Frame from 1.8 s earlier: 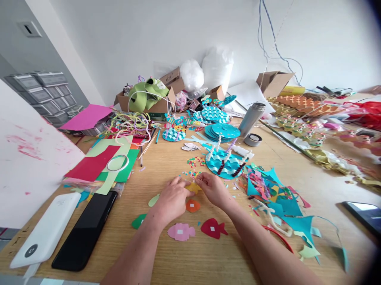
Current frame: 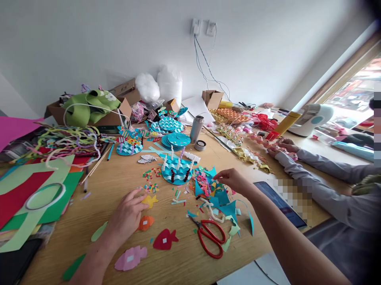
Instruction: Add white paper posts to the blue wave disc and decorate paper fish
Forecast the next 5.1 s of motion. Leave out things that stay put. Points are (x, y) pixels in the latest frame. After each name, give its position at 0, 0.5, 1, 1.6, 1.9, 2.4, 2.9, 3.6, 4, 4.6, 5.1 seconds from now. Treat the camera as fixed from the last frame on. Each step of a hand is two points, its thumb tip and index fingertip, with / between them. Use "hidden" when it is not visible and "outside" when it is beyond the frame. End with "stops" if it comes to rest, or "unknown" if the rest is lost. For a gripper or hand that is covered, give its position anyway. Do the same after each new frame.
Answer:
orange paper fish: (145, 223) (145, 223) (145, 223) (145, 223) (148, 223) (148, 222) (149, 223) (147, 223) (145, 212) (143, 206) (142, 204)
left hand: (134, 208)/(148, 207) (135, 209)/(149, 206) (136, 210)/(150, 206) (134, 207)/(146, 207) (144, 220)/(144, 218) (145, 222)/(145, 218) (143, 223)/(144, 222) (142, 230)/(144, 221) (147, 214)/(144, 207) (147, 205)/(144, 192) (144, 202)/(143, 192)
right hand: (216, 181)/(215, 182) (212, 179)/(223, 181) (184, 188)/(187, 193) (157, 185)/(159, 188) (156, 190)/(156, 194) (158, 189)/(157, 194) (158, 190)/(157, 194) (157, 190)/(156, 194) (146, 206)/(149, 205) (144, 204)/(148, 206) (149, 198)/(147, 199)

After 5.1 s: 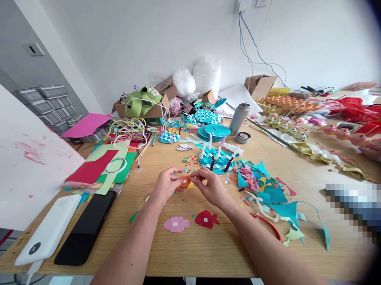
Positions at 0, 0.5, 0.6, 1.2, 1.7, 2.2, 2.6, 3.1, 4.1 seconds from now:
orange paper fish: (185, 182) (189, 198) (187, 201) (185, 199) (183, 198) (192, 196) (193, 194) (190, 195) (190, 196)
left hand: (188, 180)/(185, 173) (189, 194)/(190, 193) (187, 193)/(189, 193) (180, 200)/(182, 200) (181, 200)/(183, 197) (194, 203)/(190, 198) (192, 210)/(192, 208) (188, 213)/(195, 204) (188, 214)/(196, 202)
right hand: (192, 177)/(190, 178) (194, 175)/(194, 178) (194, 175)/(194, 178) (195, 175)/(195, 179) (195, 175)/(194, 179) (195, 175)/(195, 179) (195, 189)/(193, 191) (199, 195)/(196, 198) (199, 196)/(197, 200)

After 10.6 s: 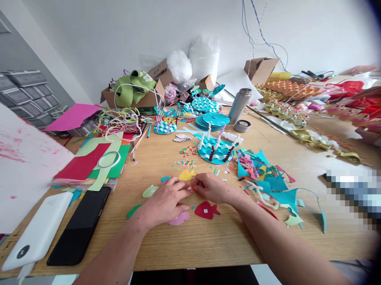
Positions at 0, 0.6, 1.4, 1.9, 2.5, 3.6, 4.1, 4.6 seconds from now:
right hand: (198, 187)/(197, 192) (199, 188)/(198, 193) (198, 188)/(195, 192) (197, 188)/(195, 190) (198, 187)/(195, 189) (198, 184)/(190, 187) stops

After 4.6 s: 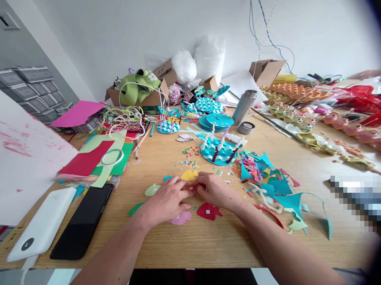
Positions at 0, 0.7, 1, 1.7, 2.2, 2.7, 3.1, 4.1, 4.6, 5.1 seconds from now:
red paper fish: (208, 211) (208, 211) (208, 211) (208, 211) (208, 211) (208, 211) (208, 211) (207, 199) stops
left hand: (190, 208)/(199, 196) (190, 207)/(195, 199) (190, 206)/(192, 201) (189, 201)/(195, 197) (189, 198)/(195, 196) (189, 194)/(194, 196) (197, 202)/(200, 202) (203, 221)/(211, 205) (203, 223)/(213, 204) (205, 224)/(213, 206)
right hand: (201, 187)/(192, 189) (195, 188)/(193, 189) (195, 188)/(193, 191) (258, 170)/(259, 177) (268, 167)/(266, 172) (264, 167)/(266, 172) (262, 171)/(256, 169) (215, 203)/(211, 207) (216, 203)/(213, 210) (215, 202)/(213, 210)

